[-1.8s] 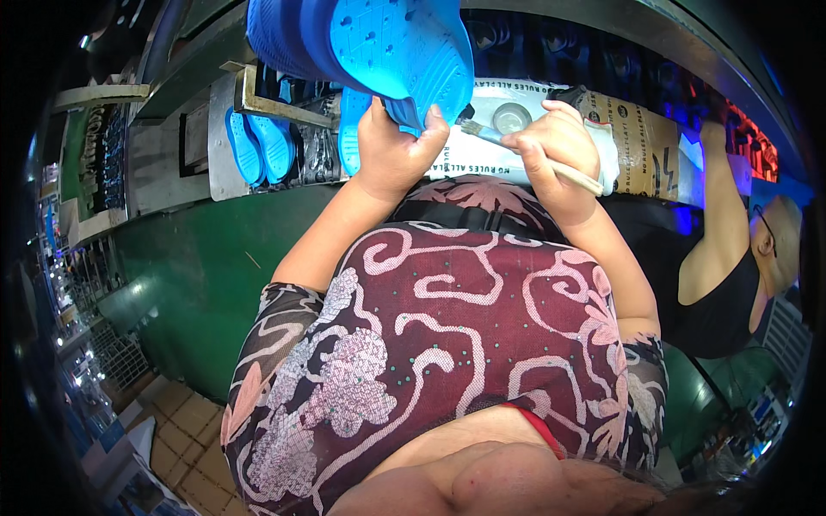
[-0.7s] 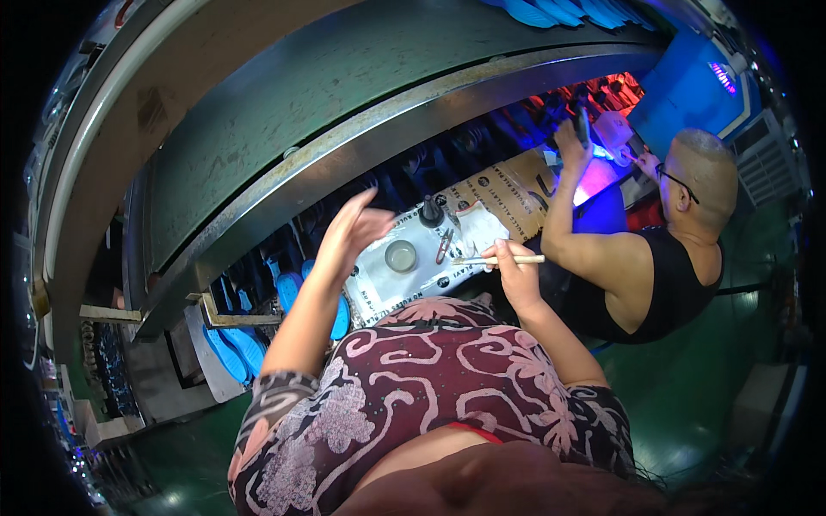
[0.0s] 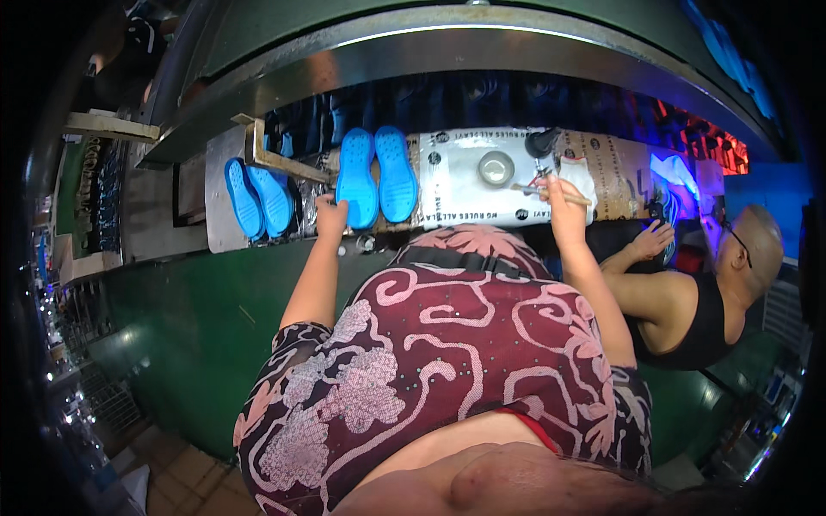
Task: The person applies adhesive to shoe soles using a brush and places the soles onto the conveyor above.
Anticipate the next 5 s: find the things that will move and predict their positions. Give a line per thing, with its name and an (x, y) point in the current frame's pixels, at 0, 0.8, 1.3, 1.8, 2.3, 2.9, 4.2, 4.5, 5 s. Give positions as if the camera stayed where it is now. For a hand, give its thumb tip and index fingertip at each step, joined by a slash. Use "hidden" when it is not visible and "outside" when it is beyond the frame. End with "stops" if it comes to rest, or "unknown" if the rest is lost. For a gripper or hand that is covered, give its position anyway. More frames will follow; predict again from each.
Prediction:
wooden-handled glue brush: (551, 193) (527, 171) (523, 173) (526, 190) (512, 190) (497, 198) (531, 185) (574, 204) (575, 219)
blue shoe sole: (356, 178) (315, 190) (314, 182) (361, 119) (380, 119) (368, 125) (367, 126) (416, 83) hidden
left hand: (337, 202)/(327, 201) (360, 232)/(345, 214) (354, 228)/(335, 209) (399, 183)/(374, 153) (408, 186)/(380, 150) (404, 184)/(376, 153) (397, 176)/(364, 141) (412, 161)/(407, 112) (580, 2)/(589, 17)
right hand: (549, 179)/(539, 185) (528, 158)/(520, 165) (520, 165)/(515, 168) (532, 171)/(511, 181) (506, 172)/(499, 183) (485, 189)/(488, 196) (539, 160)/(519, 177) (582, 183)/(556, 194) (584, 201)/(563, 210)

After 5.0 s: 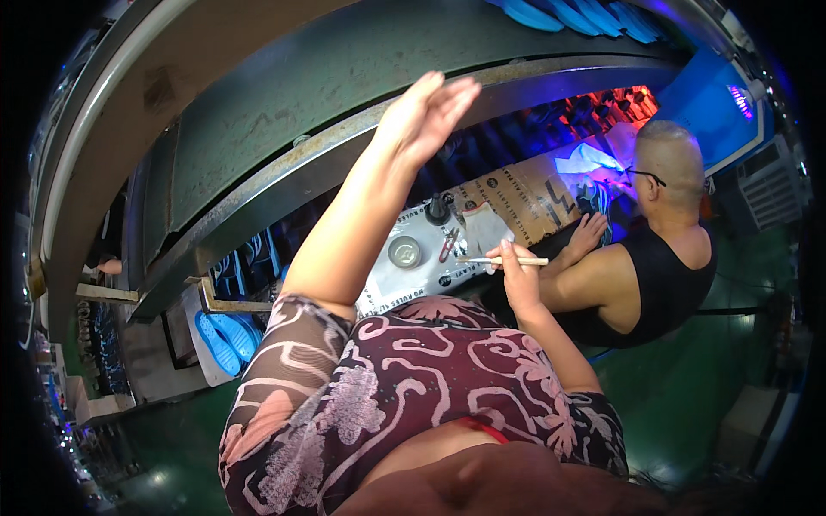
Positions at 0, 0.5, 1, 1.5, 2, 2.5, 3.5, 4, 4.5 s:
wooden-handled glue brush: (503, 261) (471, 256) (477, 254) (501, 211) (286, 96) (298, 110) (307, 104) (297, 91) (387, 210)
left hand: (438, 75)/(453, 79) (329, 306)/(319, 298) (334, 297)/(335, 295) (447, 224)/(470, 218) (282, 74)/(293, 93) (281, 81)/(290, 101) (287, 79)/(301, 95) (295, 73)/(308, 89) (383, 200)/(416, 211)
right hand: (504, 243)/(491, 257) (468, 240)/(458, 253) (471, 238)/(464, 252) (528, 225)/(490, 183) (583, 36)/(608, 32) (570, 17)/(585, 12) (610, 4)/(606, 12) outside/(571, 12) (440, 282)/(439, 197)

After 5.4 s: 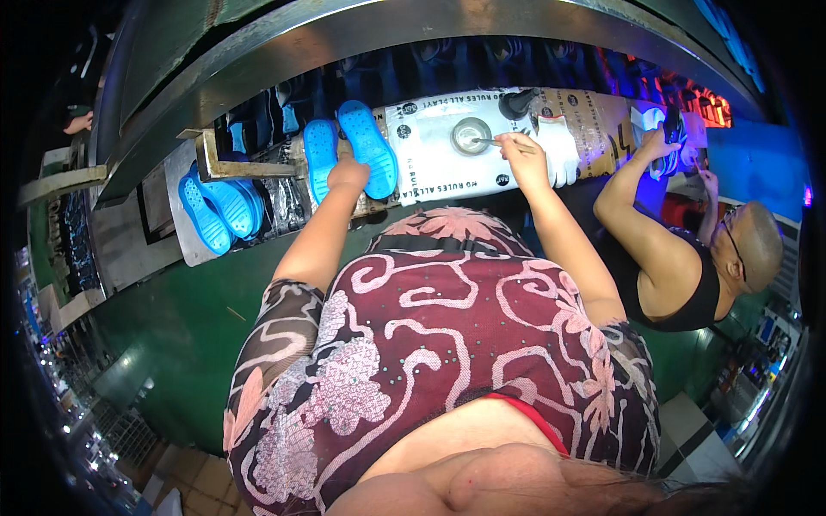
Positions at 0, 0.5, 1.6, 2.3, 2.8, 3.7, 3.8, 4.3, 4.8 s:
wooden-handled glue brush: (501, 143) (501, 142) (533, 189) (519, 187) (498, 195) (560, 186) (562, 181) (584, 194) (557, 180)
blue shoe sole: (368, 148) (364, 169) (336, 88) (355, 91) (337, 98) (276, 70) (287, 31) hidden hidden
blue shoe sole: (321, 159) (321, 159) (321, 159) (321, 159) (321, 159) hidden hidden hidden (289, 185)
left hand: (364, 169)/(347, 161) (358, 195)/(362, 196) (399, 166)/(372, 133) (404, 169)/(378, 135) (397, 167)/(371, 138) (385, 156)/(370, 124) (374, 146)/(336, 93) outside (284, 203)/(253, 191)
right hand: (503, 138)/(496, 140) (493, 141)/(492, 138) (535, 181)/(524, 184) (513, 172)/(509, 182) (489, 192)/(491, 193) (558, 164)/(543, 172) (565, 163)/(549, 170) (603, 181)/(576, 183) (567, 164)/(543, 170)

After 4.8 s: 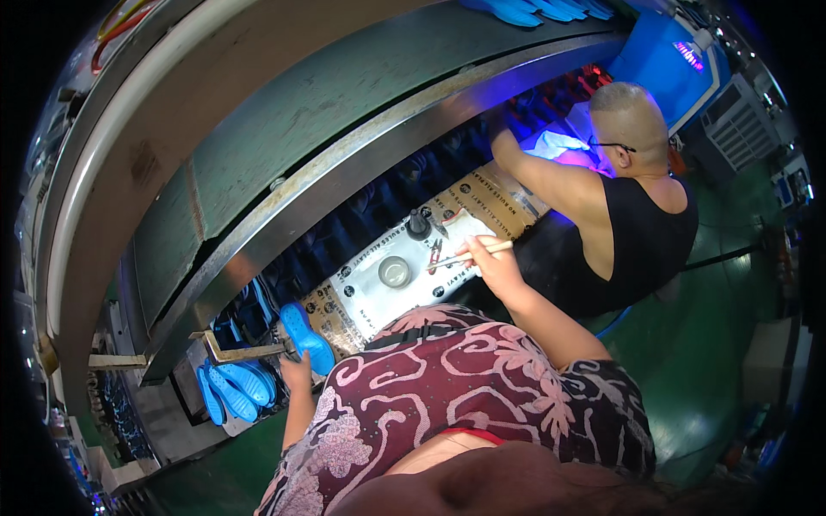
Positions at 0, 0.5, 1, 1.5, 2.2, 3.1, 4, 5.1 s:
wooden-handled glue brush: (470, 254) (453, 264) (408, 278) (396, 296) (389, 307) (420, 281) (463, 268) (258, 376)
blue shoe sole: (306, 338) (297, 340) (274, 318) (298, 279) (301, 281) (303, 262) hidden hidden
left hand: (306, 352)/(278, 348) (297, 369)/(305, 367) (326, 346)/(315, 338) (346, 325)/(331, 313) (344, 325)/(326, 312) (339, 310)/(323, 300) (354, 228)/(364, 221) (234, 409)/(240, 408)
right hand: (468, 239)/(458, 253) (450, 248)/(444, 263) (402, 260)/(400, 277) (386, 291)/(392, 298) (380, 310)/(389, 307) (408, 273)/(414, 281) (472, 247)/(461, 265) (245, 389)/(253, 384)

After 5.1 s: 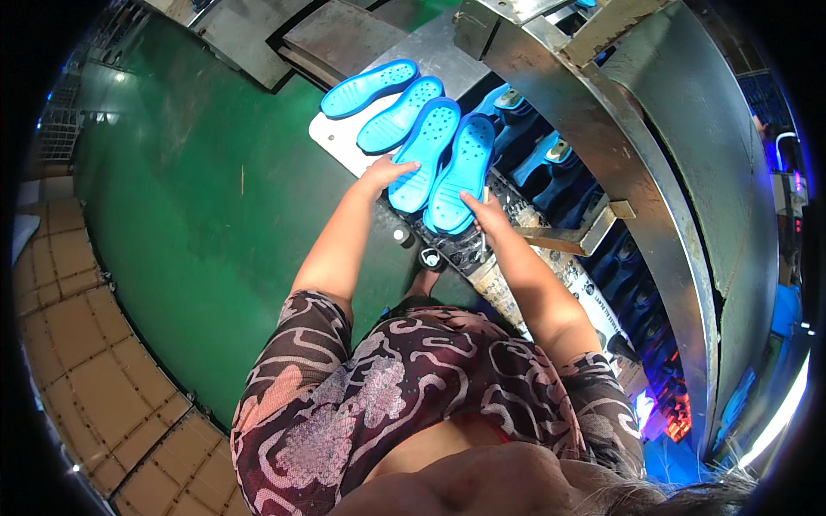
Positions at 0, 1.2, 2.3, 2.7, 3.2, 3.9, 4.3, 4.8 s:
wooden-handled glue brush: (487, 213) (424, 157) hidden hidden hidden (618, 398) (624, 439) (620, 443)
blue shoe sole: (462, 172) (408, 104) (467, 279) (542, 309) (554, 275) (556, 286) (639, 357) (657, 371)
blue shoe sole: (425, 152) (363, 70) (451, 294) (574, 346) (648, 373) (642, 430) stops
stack of blue shoe soles: (445, 217) (412, 114) (485, 289) (566, 336) (615, 333) stops
left hand: (416, 166)/(406, 160) (367, 92)/(355, 76) (425, 306)/(405, 278) (488, 304)/(488, 264) (517, 295)/(519, 271) (529, 302)/(519, 284) (604, 393)/(611, 365) (613, 402)/(632, 385)
right hand: (462, 192)/(466, 197) (401, 126)/(413, 132) (472, 298)/(479, 256) (530, 319)/(533, 292) (568, 304)/(578, 288) (628, 398)/(620, 393) (634, 438)/(626, 430) (623, 439)/(619, 436)

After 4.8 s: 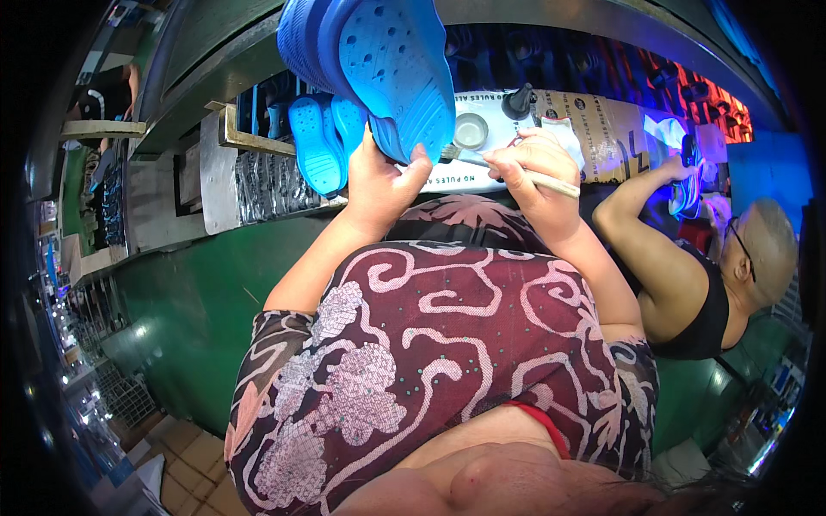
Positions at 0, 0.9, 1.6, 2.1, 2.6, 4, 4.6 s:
wooden-handled glue brush: (514, 170) (494, 173) (495, 161) (571, 189) (561, 194) (498, 138) (508, 141)
blue shoe sole: (381, 75) (367, 85) (354, 101) (499, 49) hidden hidden hidden
blue shoe sole: (316, 144) (316, 144) (316, 144) (316, 144) (316, 144) (270, 153) (281, 126)
left hand: (421, 150)/(401, 115) (408, 151)/(392, 122) (407, 134)/(404, 115) (469, 109)/(489, 78) (537, 20)/(553, 27) (328, 207)/(320, 192) (342, 177)/(334, 164)
right hand: (498, 162)/(498, 165) (475, 168)/(481, 168) (481, 147)/(484, 153) (581, 174)/(565, 180) (572, 178)/(553, 183) (492, 134)/(494, 136) (509, 129)/(502, 135)

